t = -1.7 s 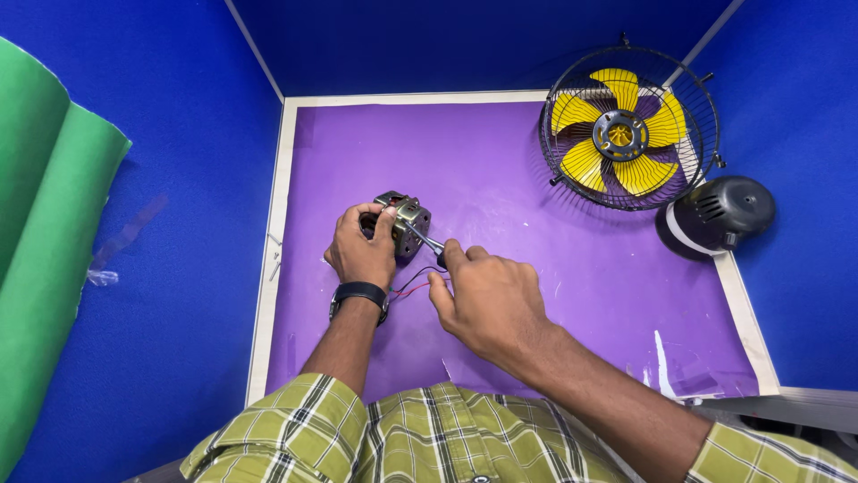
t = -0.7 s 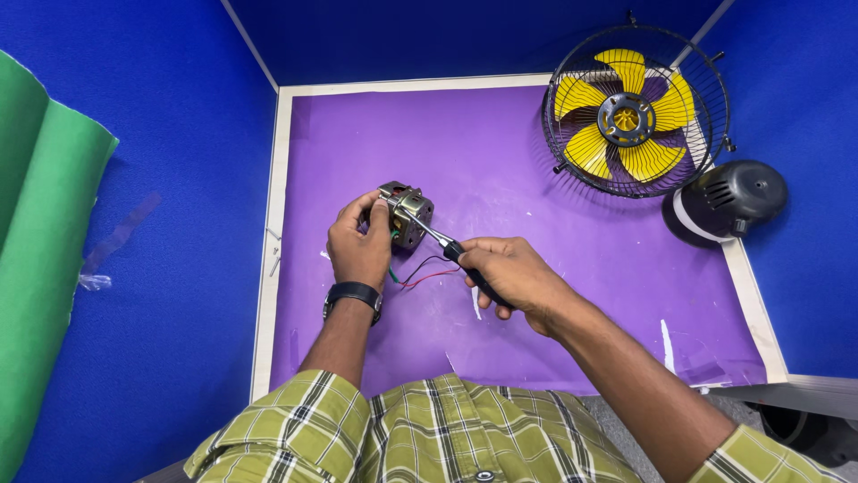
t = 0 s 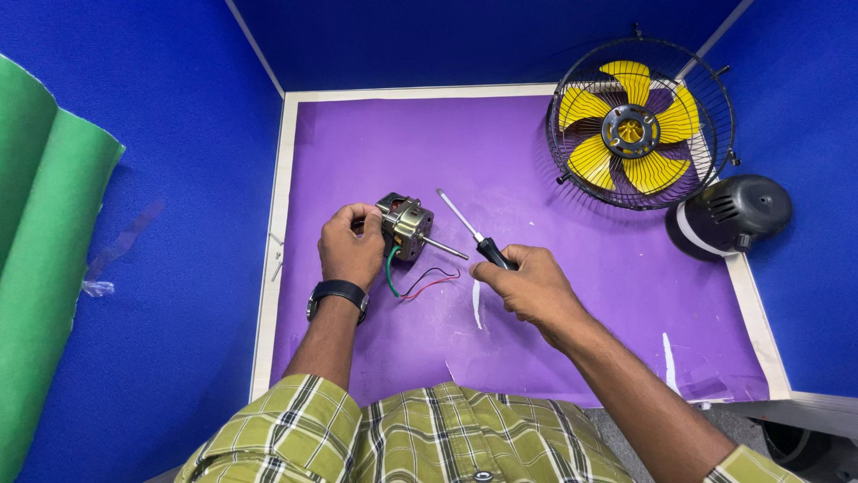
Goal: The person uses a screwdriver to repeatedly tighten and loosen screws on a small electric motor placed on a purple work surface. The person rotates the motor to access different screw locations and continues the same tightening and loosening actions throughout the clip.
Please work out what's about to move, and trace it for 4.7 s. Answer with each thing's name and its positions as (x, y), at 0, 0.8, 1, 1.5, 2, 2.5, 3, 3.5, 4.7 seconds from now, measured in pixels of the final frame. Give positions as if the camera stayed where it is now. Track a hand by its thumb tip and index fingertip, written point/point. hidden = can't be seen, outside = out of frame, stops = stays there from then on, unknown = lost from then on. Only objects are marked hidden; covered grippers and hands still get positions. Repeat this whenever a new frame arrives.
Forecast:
black-handled screwdriver: (483, 243) (411, 174) (411, 174) (410, 171) (407, 174) stops
long silver screw: (387, 217) (383, 222) (383, 223) (381, 227) (376, 231) (375, 227) (376, 228) stops
left hand: (376, 212)/(378, 213) (377, 229)/(375, 221) (375, 226)/(374, 224) (382, 237)/(375, 233) (382, 246)/(373, 239) (377, 236)/(374, 236) stops
right hand: (476, 271)/(499, 288) (392, 214)/(418, 207) (391, 214)/(414, 210) (389, 223)/(413, 202) (387, 223)/(407, 207) (384, 226)/(410, 210) stops

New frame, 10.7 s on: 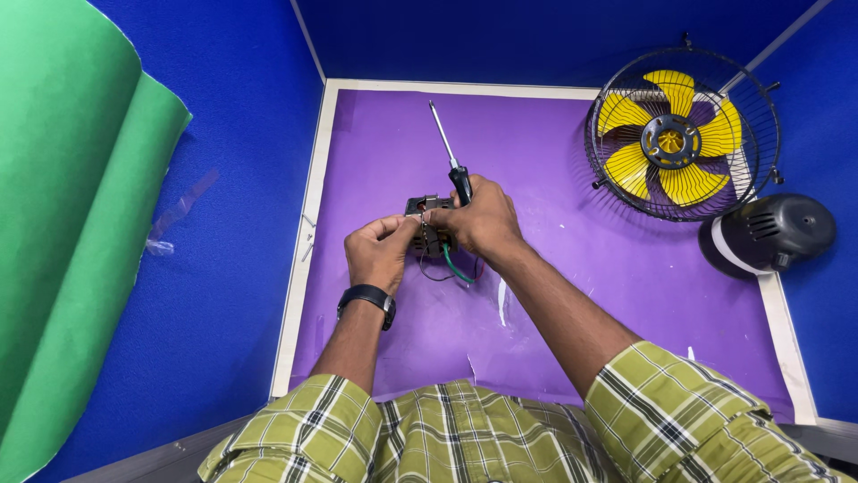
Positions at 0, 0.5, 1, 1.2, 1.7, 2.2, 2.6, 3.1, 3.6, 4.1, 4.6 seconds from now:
black-handled screwdriver: (457, 169) (458, 168) (458, 168) (458, 168) (457, 168) (457, 169) (459, 169) (459, 169) (458, 168) (457, 169) (487, 167)
long silver screw: (414, 216) (414, 215) (415, 215) (414, 215) (413, 215) (413, 215) (414, 213) hidden hidden hidden (310, 250)
left hand: (415, 220)/(410, 223) (419, 225)/(414, 220) (413, 221)/(412, 221) (416, 223)/(413, 221) (416, 224)/(412, 223) (417, 221)/(412, 223) (414, 219)/(411, 220) (348, 232)/(353, 233) (302, 251)/(310, 248) (343, 230)/(332, 220) (424, 215)/(413, 206)
right hand: (428, 217)/(455, 210) (430, 216)/(456, 208) (429, 215)/(458, 209) (430, 215)/(456, 208) (428, 215)/(455, 209) (428, 214)/(457, 209) (429, 213)/(458, 209) (429, 215)/(456, 210) (428, 215)/(456, 209) (427, 215)/(456, 211) (452, 202)/(469, 202)

